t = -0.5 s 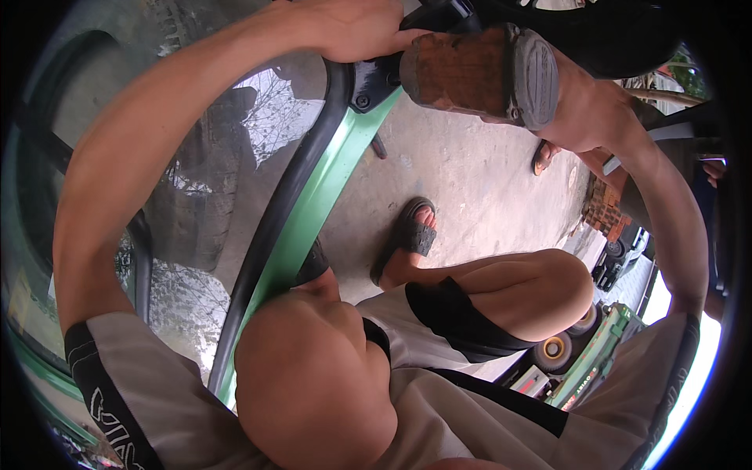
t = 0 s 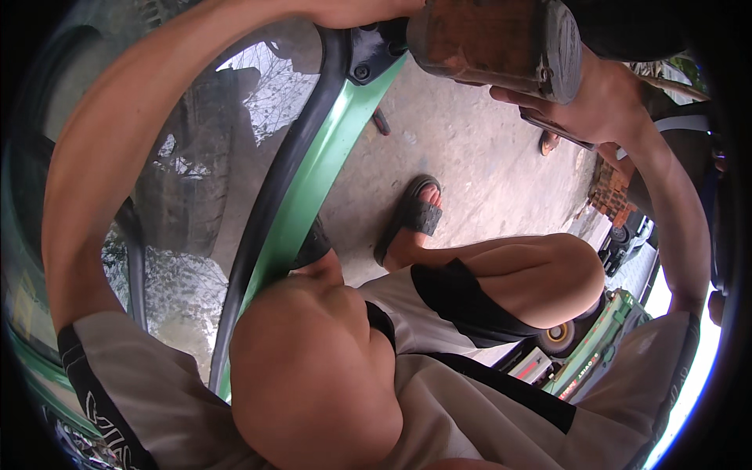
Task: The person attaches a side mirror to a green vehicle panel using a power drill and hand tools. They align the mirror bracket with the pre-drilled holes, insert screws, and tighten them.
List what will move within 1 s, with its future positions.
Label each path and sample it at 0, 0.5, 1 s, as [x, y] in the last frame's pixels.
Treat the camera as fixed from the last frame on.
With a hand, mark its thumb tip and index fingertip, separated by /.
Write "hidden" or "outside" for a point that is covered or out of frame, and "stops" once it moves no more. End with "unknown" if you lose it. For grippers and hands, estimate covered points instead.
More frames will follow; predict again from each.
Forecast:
worn orange and gray power drill: [499, 47] [489, 49] [497, 20]
left hand: [423, 7]/outside [410, 2]/outside [376, 51]/[368, 41]
right hand: [509, 102]/[524, 44] [520, 77]/[508, 36] [531, 86]/[506, 37]

